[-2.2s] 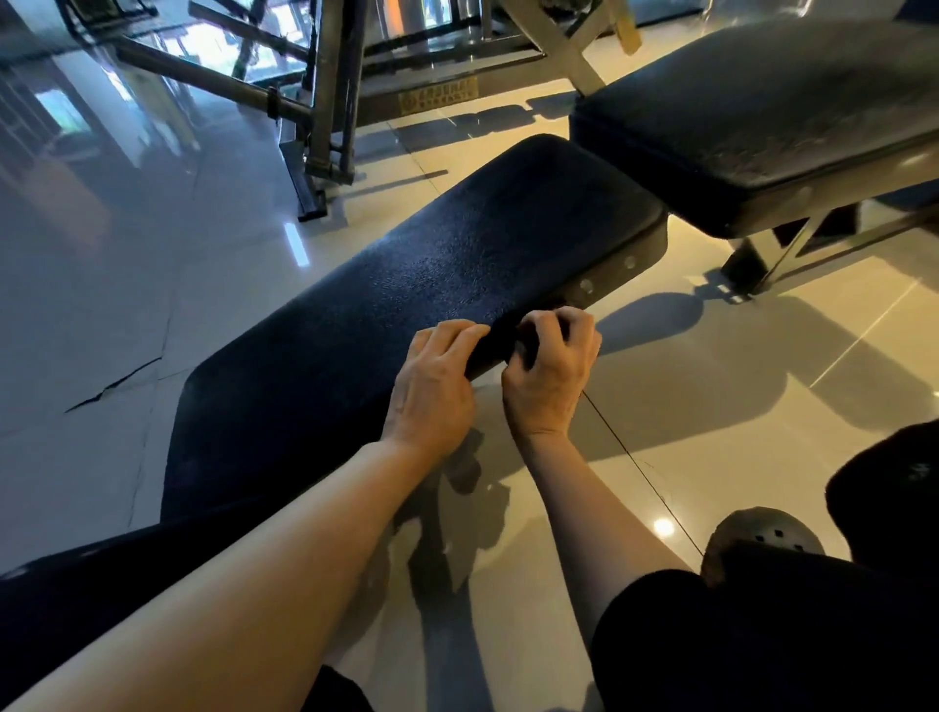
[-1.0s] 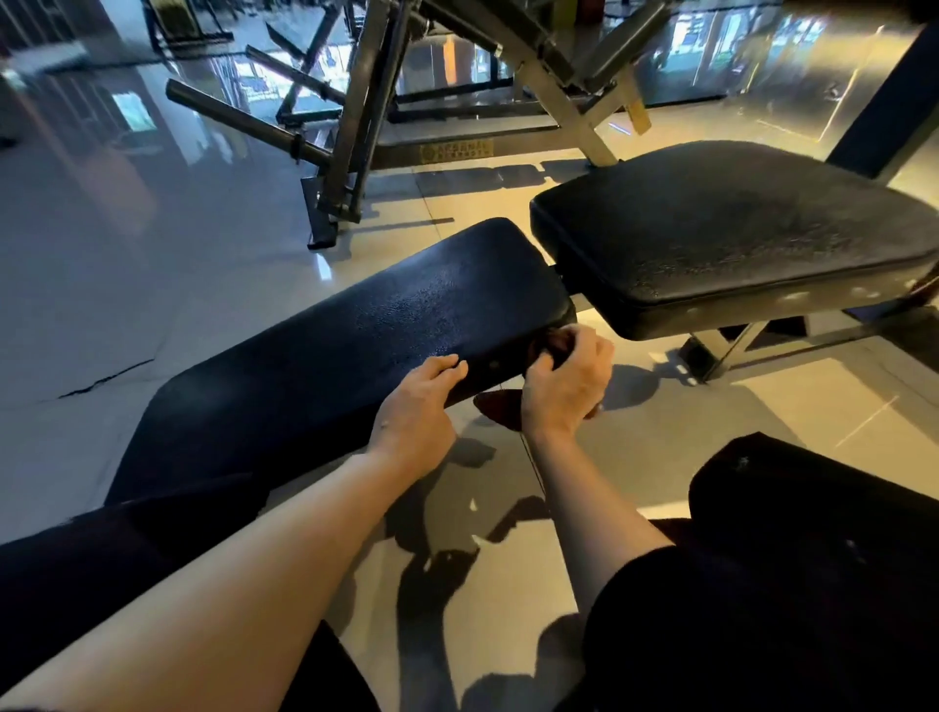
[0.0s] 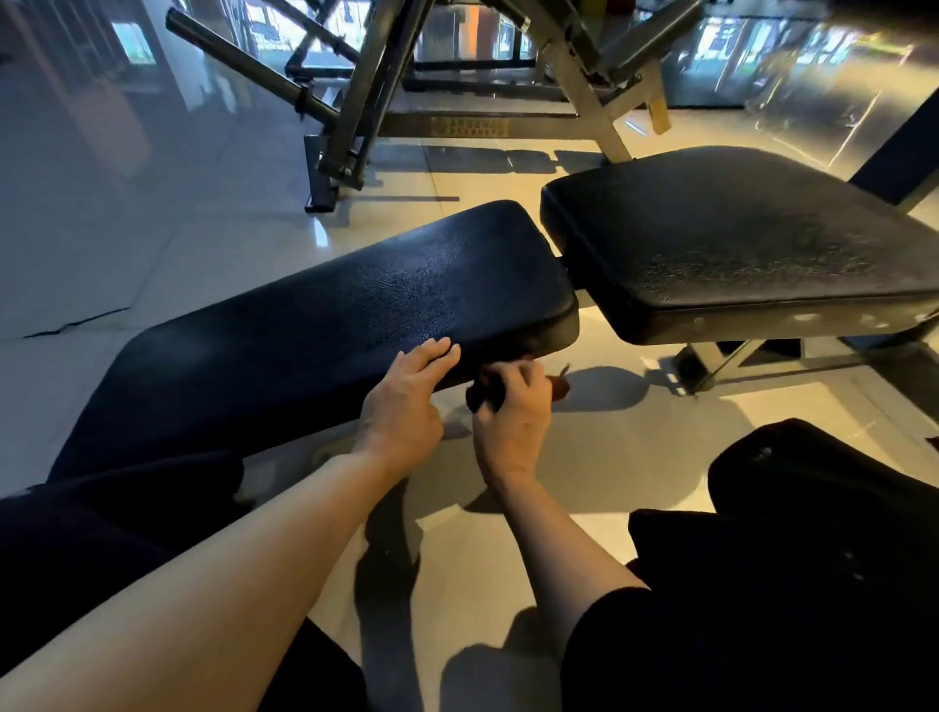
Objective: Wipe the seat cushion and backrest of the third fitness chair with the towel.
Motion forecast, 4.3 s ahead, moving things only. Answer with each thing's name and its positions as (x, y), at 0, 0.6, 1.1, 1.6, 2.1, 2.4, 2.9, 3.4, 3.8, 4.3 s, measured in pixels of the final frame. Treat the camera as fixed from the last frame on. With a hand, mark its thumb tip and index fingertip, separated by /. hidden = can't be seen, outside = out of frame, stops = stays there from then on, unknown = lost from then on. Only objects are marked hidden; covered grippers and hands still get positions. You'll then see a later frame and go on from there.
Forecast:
dark reddish-brown towel: (502, 386) (498, 380) (504, 377) (491, 368) (519, 372) (521, 374) (511, 367) (555, 351) (540, 374) (551, 362)
left hand: (421, 395)/(449, 334) (425, 397)/(447, 332) (422, 398)/(447, 331) (424, 400)/(446, 331) (435, 399)/(450, 347) (448, 398)/(463, 352) (463, 387)/(482, 338) (468, 386)/(492, 335) (436, 391)/(456, 341) (437, 390)/(461, 340)
right hand: (493, 387)/(493, 367) (499, 370)/(504, 362) (500, 364)/(504, 354) (495, 360)/(495, 349) (547, 340)/(555, 329) (553, 339)/(560, 331) (527, 345)/(529, 337) (591, 317)/(599, 308) (579, 348)/(591, 340) (543, 350)/(548, 339)

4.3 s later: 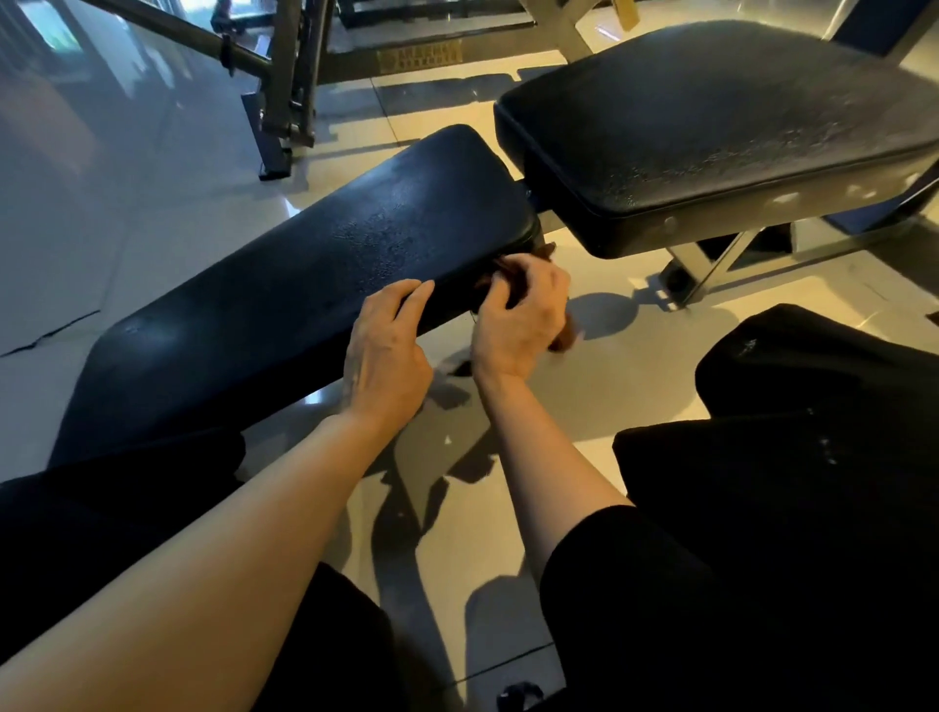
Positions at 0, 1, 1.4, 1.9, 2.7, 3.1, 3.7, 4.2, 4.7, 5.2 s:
dark reddish-brown towel: (516, 289) (661, 252) (674, 259) (690, 249) (691, 241) (684, 237) (669, 242) (656, 239) (650, 242) (616, 284)
left hand: (402, 338)/(419, 281) (602, 246)/(638, 201) (603, 257)/(645, 197) (606, 278)/(649, 181) (584, 247)/(654, 181) (550, 252)/(612, 196) (552, 251)/(616, 192) (552, 266)/(599, 209) stops
right hand: (506, 277)/(509, 265) (688, 236)/(698, 219) (698, 237)/(702, 225) (676, 236)/(684, 220) (684, 224)/(698, 213) (665, 228)/(682, 211) (643, 246)/(694, 204) (653, 213)/(692, 194) (641, 225)/(667, 201) (603, 287)/(616, 265)

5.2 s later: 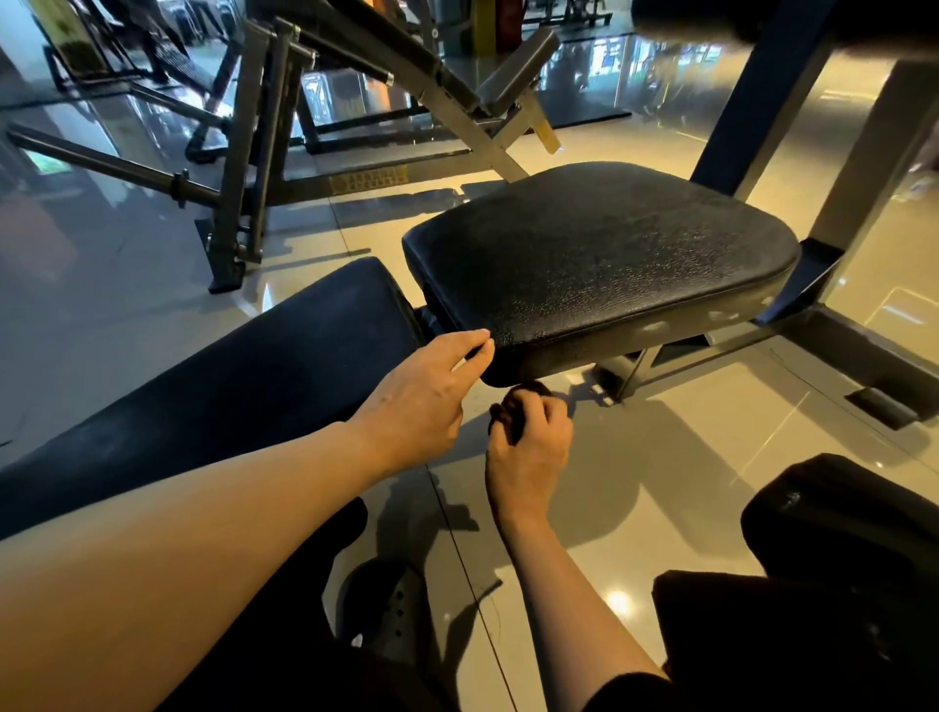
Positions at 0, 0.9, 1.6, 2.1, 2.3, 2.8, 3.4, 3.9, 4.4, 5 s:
dark reddish-brown towel: (514, 411) (540, 373) (506, 427) (645, 372) (643, 368) (637, 358) (646, 394) (631, 379) (660, 390) (658, 404)
left hand: (447, 401)/(485, 343) (447, 396)/(491, 327) (451, 395)/(493, 329) (529, 385)/(578, 326) (554, 395)/(601, 332) (595, 377)/(641, 307) (600, 372)/(638, 294) (598, 377)/(632, 296) (593, 375)/(626, 294) (584, 389)/(622, 311)
right hand: (500, 415)/(512, 392) (529, 379)/(543, 350) (527, 402)/(528, 375) (637, 360)/(659, 340) (642, 367)/(646, 345) (634, 337)/(635, 323) (689, 328)/(695, 315) (641, 353)/(635, 324) (662, 353)/(660, 329) (656, 358)/(658, 343)

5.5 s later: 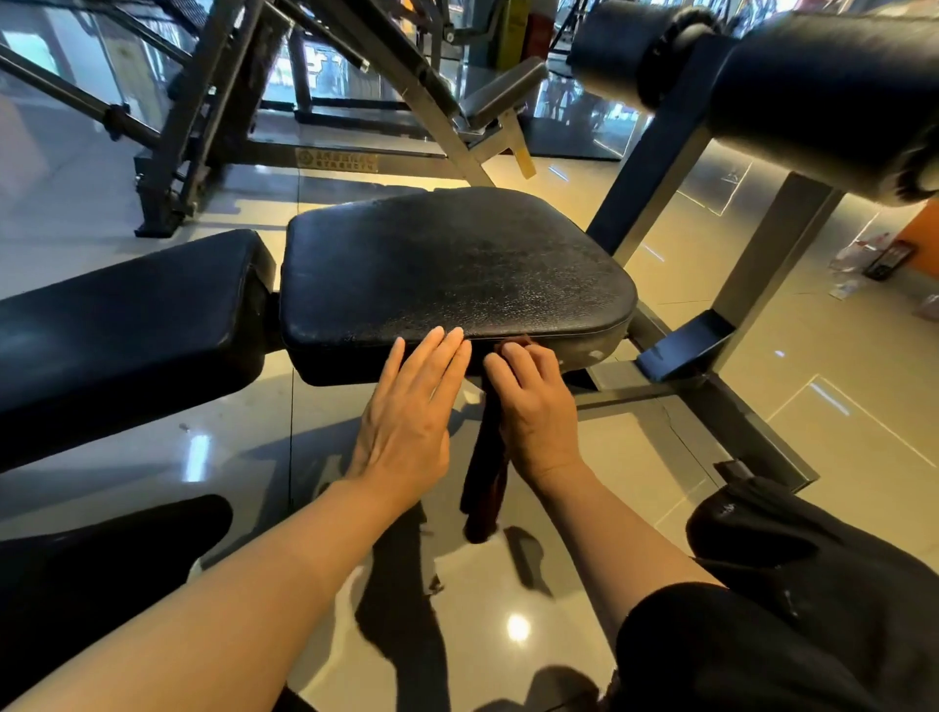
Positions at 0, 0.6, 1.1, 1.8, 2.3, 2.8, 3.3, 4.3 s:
dark reddish-brown towel: (490, 440) (521, 426) (539, 392) (534, 378) (542, 383) (549, 394) (506, 410) (569, 376)
left hand: (431, 411)/(460, 342) (486, 409)/(494, 338) (487, 414)/(495, 329) (486, 413)/(499, 330) (486, 418)/(498, 331) (487, 413)/(498, 329) (461, 417)/(488, 346) (482, 413)/(522, 342)
right hand: (501, 380)/(495, 364) (539, 369)/(535, 352) (550, 380)/(553, 364) (543, 368)/(539, 357) (559, 383)/(563, 367) (576, 369)/(569, 364) (528, 365)/(524, 359) (575, 384)/(576, 356)

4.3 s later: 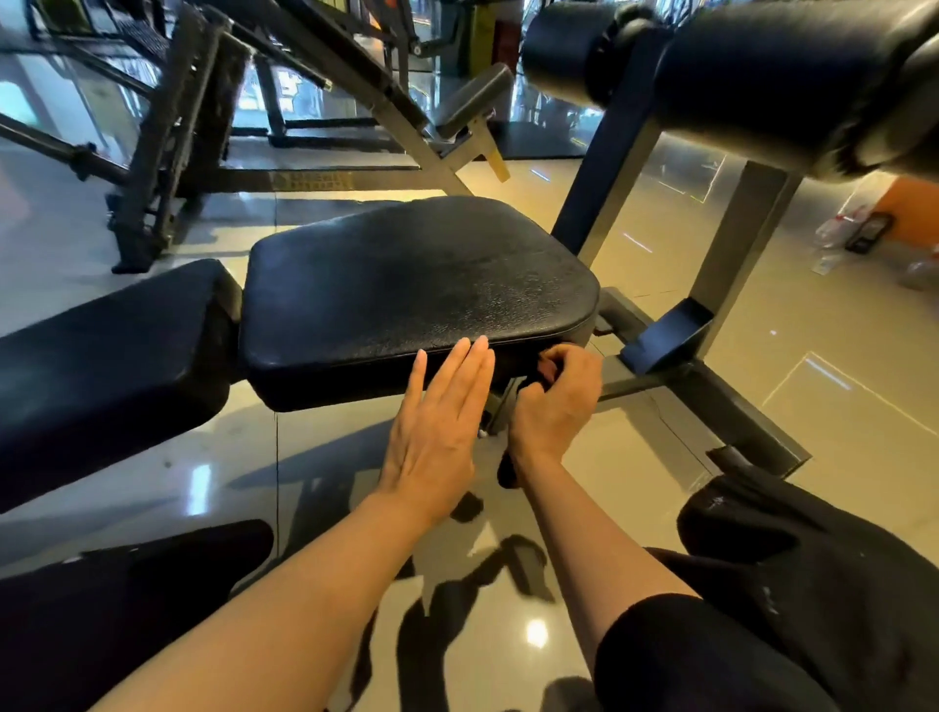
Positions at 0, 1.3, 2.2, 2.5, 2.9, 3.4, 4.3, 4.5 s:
dark reddish-brown towel: (537, 379) (505, 445) (563, 377) (557, 380) (587, 413) (549, 371) (559, 380) (574, 366)
left hand: (449, 425)/(482, 350) (451, 421)/(503, 343) (468, 415)/(506, 343) (475, 414)/(505, 343) (482, 410)/(507, 342) (485, 411)/(508, 342) stops
right hand: (544, 387)/(542, 359) (550, 408)/(551, 387) (555, 356)/(557, 346) (560, 371)/(556, 358) (549, 366)/(552, 355) (543, 354)/(547, 345) (560, 357)/(560, 345) (571, 353)/(576, 339)

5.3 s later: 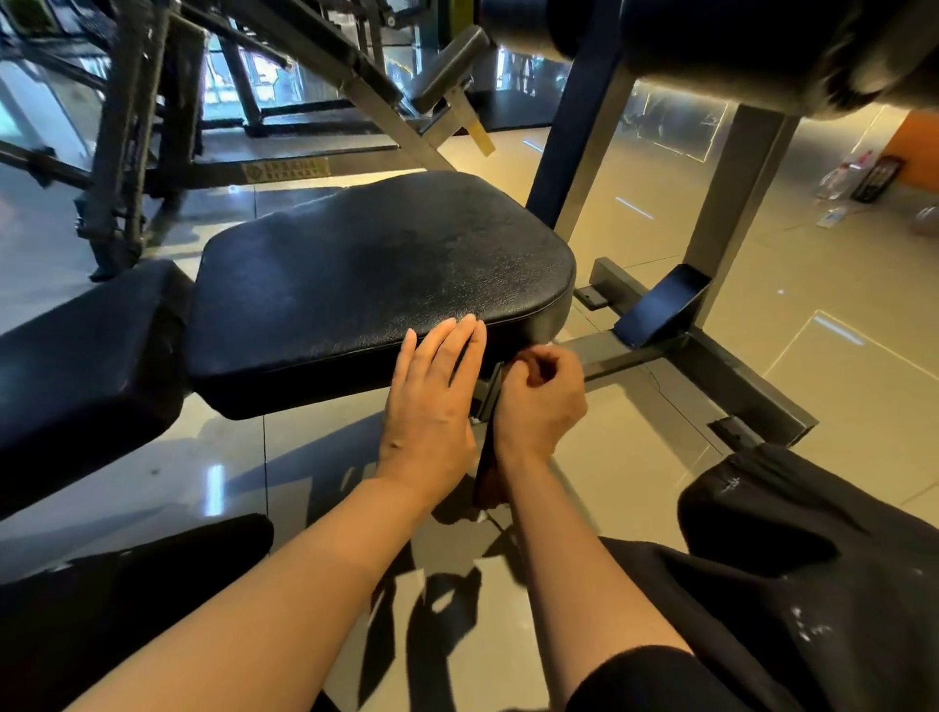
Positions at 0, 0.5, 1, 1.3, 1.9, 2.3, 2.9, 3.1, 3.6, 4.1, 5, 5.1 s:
dark reddish-brown towel: (496, 418) (517, 363) (511, 388) (494, 401) (499, 370) (551, 399) (574, 391) (574, 351) (573, 360) (587, 353) (573, 334) (572, 337)
left hand: (452, 404)/(473, 325) (450, 403)/(477, 325) (444, 392)/(472, 323) (434, 393)/(468, 324) (446, 393)/(469, 325) (479, 383)/(501, 307) (512, 362)/(540, 295) (540, 339)/(555, 281) (544, 345)/(559, 280) (547, 345)/(558, 277) (556, 339)/(556, 278) (554, 340)/(557, 277)
right hand: (526, 362)/(530, 349) (517, 357)/(523, 335) (540, 333)/(552, 318) (522, 346)/(529, 329) (497, 353)/(500, 337) (556, 342)/(558, 326) (584, 314)/(588, 303) (580, 284)/(577, 276) (569, 288)/(571, 282) (576, 276)/(575, 270) stops

